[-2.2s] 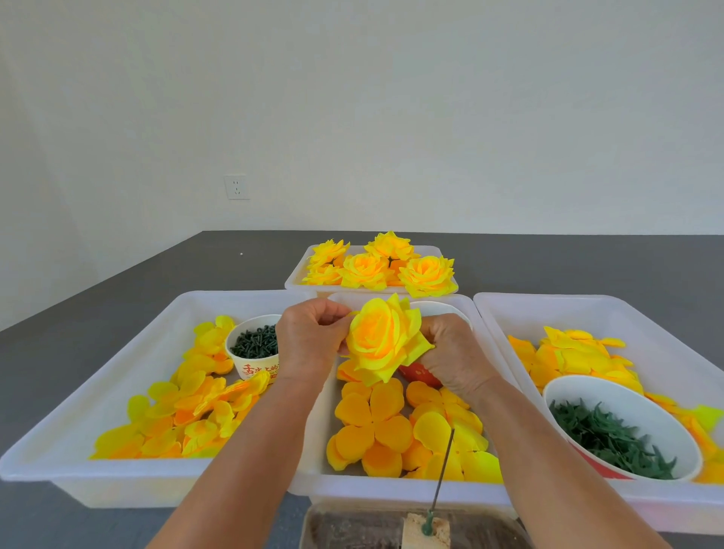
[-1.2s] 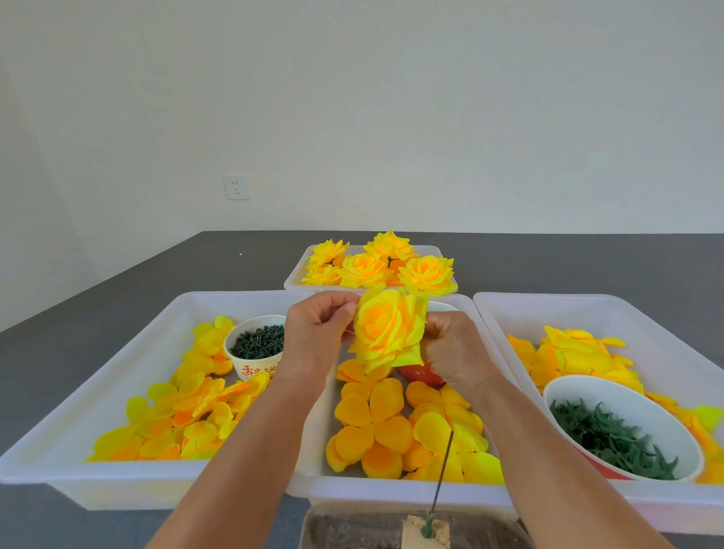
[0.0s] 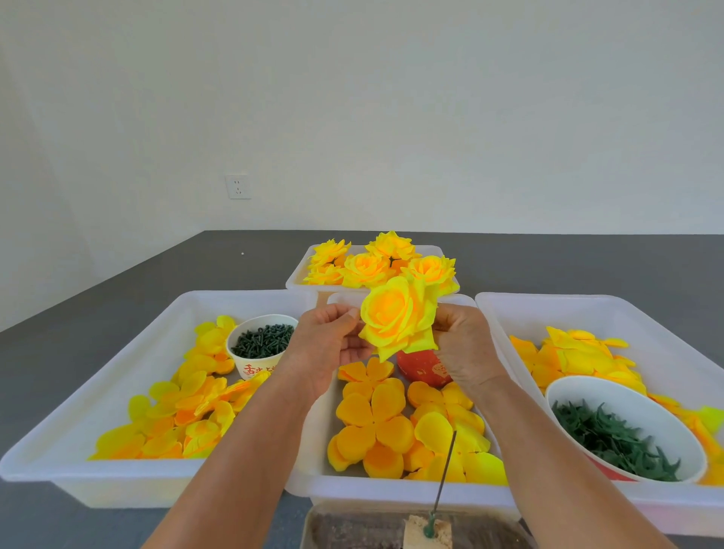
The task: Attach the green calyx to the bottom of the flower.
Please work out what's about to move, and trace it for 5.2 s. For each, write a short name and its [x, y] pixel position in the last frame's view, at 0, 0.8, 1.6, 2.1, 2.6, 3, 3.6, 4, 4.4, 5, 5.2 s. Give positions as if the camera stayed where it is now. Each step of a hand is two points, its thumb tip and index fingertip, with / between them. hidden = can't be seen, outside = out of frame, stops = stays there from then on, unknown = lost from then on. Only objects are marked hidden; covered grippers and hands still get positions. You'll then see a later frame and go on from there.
yellow artificial rose: [397, 316] [385, 330] [399, 303] [402, 299] [395, 315] [392, 323] [402, 308] [405, 307] [407, 307] [396, 313] [392, 319]
left hand: [360, 311]/[371, 317] [355, 312]/[363, 303] [334, 290]/[344, 301] [370, 308]/[371, 312] [363, 303]/[367, 304] [353, 303]/[356, 318] [367, 313]/[372, 326] [376, 318]/[376, 321] [382, 318]/[376, 319] [369, 308]/[363, 314] [364, 309]/[371, 307]
right hand: [413, 322]/[403, 318] [386, 342]/[380, 335] [405, 315]/[402, 311] [408, 313]/[407, 314] [399, 321]/[398, 319] [396, 335]/[391, 330] [410, 320]/[405, 324] [411, 320]/[409, 326] [409, 319]/[412, 325] [397, 323]/[395, 327] [394, 330]/[396, 333]

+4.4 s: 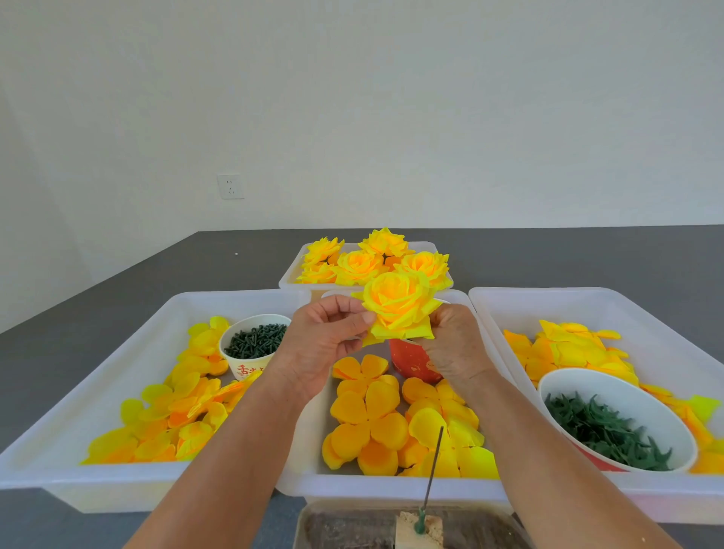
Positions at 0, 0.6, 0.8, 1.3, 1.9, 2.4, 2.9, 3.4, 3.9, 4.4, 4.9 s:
yellow artificial rose: [398, 303] [387, 310] [384, 316] [379, 327] [390, 318] [401, 299] [395, 311] [392, 311] [387, 314] stops
left hand: [373, 316]/[367, 316] [360, 306]/[354, 312] [355, 306]/[362, 305] [347, 303]/[361, 292] [356, 300]/[365, 301] [351, 293]/[365, 318] [365, 321]/[365, 329] [365, 323]/[372, 328] [368, 331]/[370, 330] [365, 321]/[359, 326] [365, 336]/[362, 325]
right hand: [401, 316]/[404, 322] [389, 320]/[387, 324] [386, 327]/[388, 329] [380, 341]/[375, 335] [398, 323]/[398, 324] [403, 310]/[404, 309] [404, 321]/[410, 330] [400, 321]/[401, 319] [394, 324]/[395, 323] stops

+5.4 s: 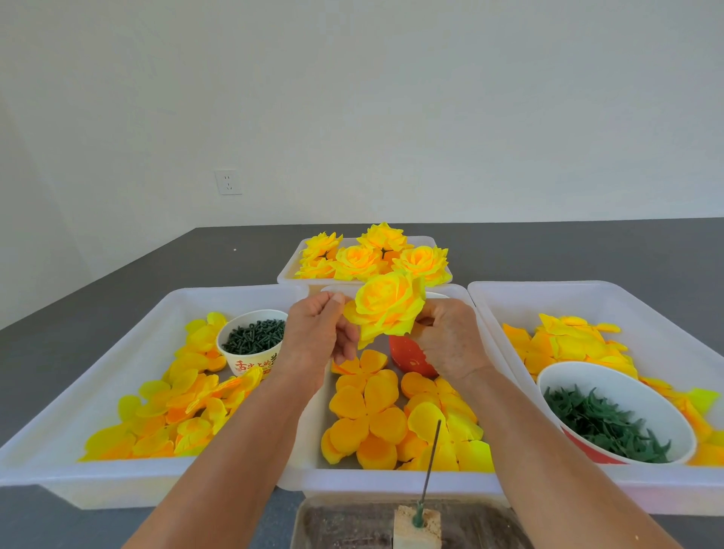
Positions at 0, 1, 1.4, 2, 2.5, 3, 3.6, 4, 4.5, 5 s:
yellow artificial rose: [387, 304] [390, 303] [399, 293] [391, 298] [392, 305] [387, 313] [384, 319] [383, 314] [370, 308] [347, 301]
left hand: [338, 297]/[356, 311] [360, 312]/[363, 319] [362, 297]/[367, 316] [365, 312]/[362, 319] [362, 322]/[362, 315] [348, 293]/[358, 310] [356, 296]/[357, 311] [348, 300]/[352, 309] [335, 289]/[339, 298] [314, 281]/[320, 288]
right hand: [396, 315]/[393, 314] [400, 311]/[401, 318] [401, 306]/[402, 305] [396, 311]/[398, 308] [398, 311]/[400, 309] [401, 317]/[400, 314] [399, 326]/[393, 317] [381, 328]/[390, 325] [403, 277]/[384, 297] [368, 299]/[366, 302]

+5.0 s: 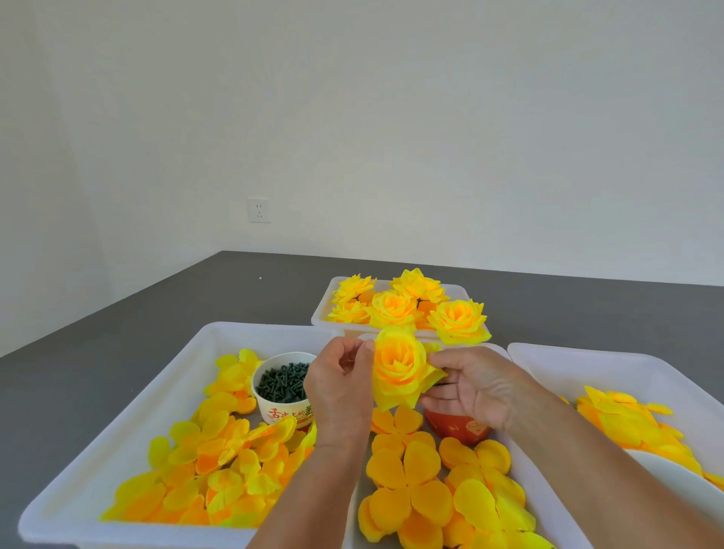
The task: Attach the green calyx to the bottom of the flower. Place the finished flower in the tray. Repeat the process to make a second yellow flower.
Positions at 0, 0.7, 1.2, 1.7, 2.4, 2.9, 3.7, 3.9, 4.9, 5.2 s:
yellow artificial rose: [402, 364] [363, 267] [358, 290] [358, 297] stops
left hand: [366, 338]/[374, 348] [397, 382]/[404, 392] [396, 389]/[402, 396] [392, 386]/[398, 395] [389, 386]/[395, 393] [381, 404]/[389, 412] [377, 414]/[386, 420] [364, 405]/[369, 411] [265, 421]/[228, 436] [239, 439]/[238, 440]
right hand: [418, 360]/[414, 362] [374, 278]/[378, 275] [379, 295]/[381, 293] [387, 296]/[391, 292] [413, 315]/[411, 326] [454, 399]/[454, 404] [428, 425]/[429, 435] [405, 401]/[407, 415] [307, 391]/[305, 400] [310, 390]/[305, 401]

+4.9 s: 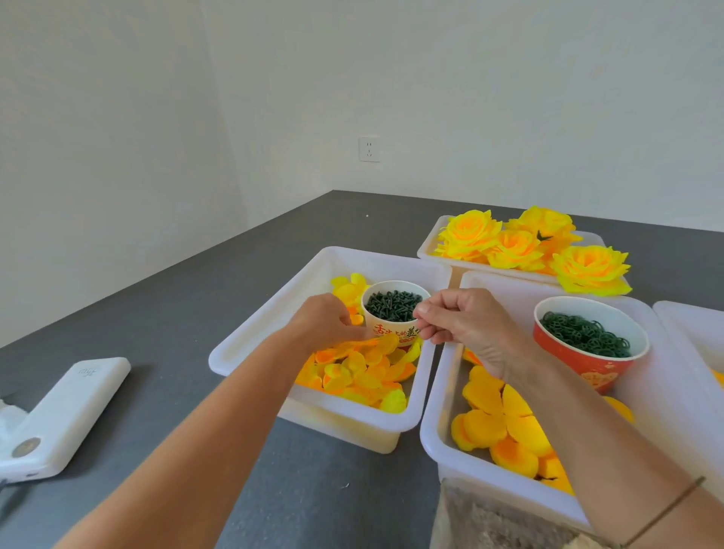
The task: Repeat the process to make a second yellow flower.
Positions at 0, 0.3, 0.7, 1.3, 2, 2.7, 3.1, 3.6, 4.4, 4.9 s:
left hand: [373, 333]/[342, 339] [350, 343]/[349, 344] [384, 349]/[374, 341] [379, 321]/[375, 326] [356, 280]/[361, 301] [338, 340]/[323, 338] [343, 330]/[336, 326] [321, 270]/[322, 288] [397, 324]/[402, 304] [372, 313]/[377, 303]
right hand: [415, 309]/[413, 316] [418, 309]/[413, 317] [418, 309]/[413, 318] [418, 309]/[415, 319] [416, 312]/[412, 319] [416, 312]/[413, 319] [403, 327]/[402, 332] [381, 354]/[381, 349] [404, 309]/[406, 278] [419, 306]/[417, 277]

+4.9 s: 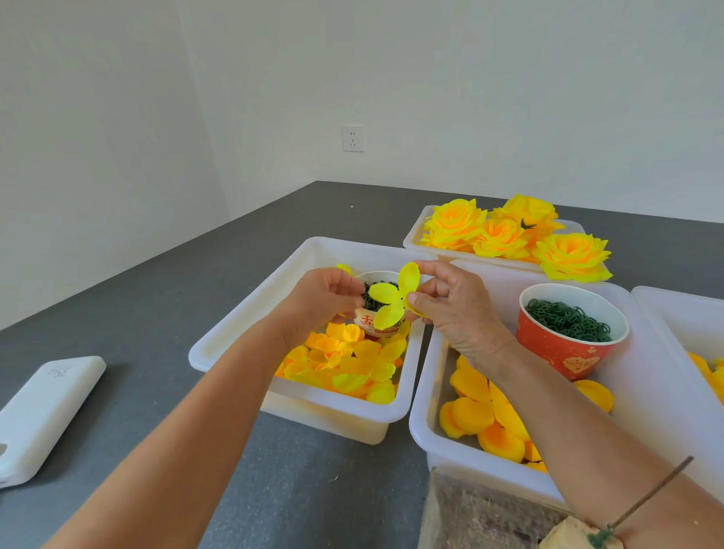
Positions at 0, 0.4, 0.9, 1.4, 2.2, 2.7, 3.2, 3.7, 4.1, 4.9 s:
small yellow petal layer: [397, 298] [390, 304] [397, 299] [397, 297] [372, 310] hidden hidden hidden hidden hidden
small yellow petal layer: [364, 364] [359, 369] [354, 304] [382, 291] [370, 307] hidden hidden hidden hidden hidden
large yellow petal layer: hidden hidden hidden hidden hidden [581, 448] [581, 448] [581, 448] [533, 365] [525, 351]
left hand: [359, 303]/[364, 294] [357, 370]/[355, 368] [350, 319]/[345, 310] [370, 301]/[367, 303] [370, 326]/[379, 300] [365, 341]/[370, 318] [428, 293]/[432, 294] [513, 335]/[520, 341] [558, 359]/[555, 352] [540, 328]/[535, 331]
right hand: [406, 296]/[404, 266] [401, 300]/[396, 273] [401, 303]/[402, 270] [399, 299]/[398, 277] [400, 294]/[400, 284] [461, 263]/[456, 263] [521, 358]/[527, 361] [562, 438]/[554, 421] [551, 335]/[560, 329] [540, 324]/[548, 340]

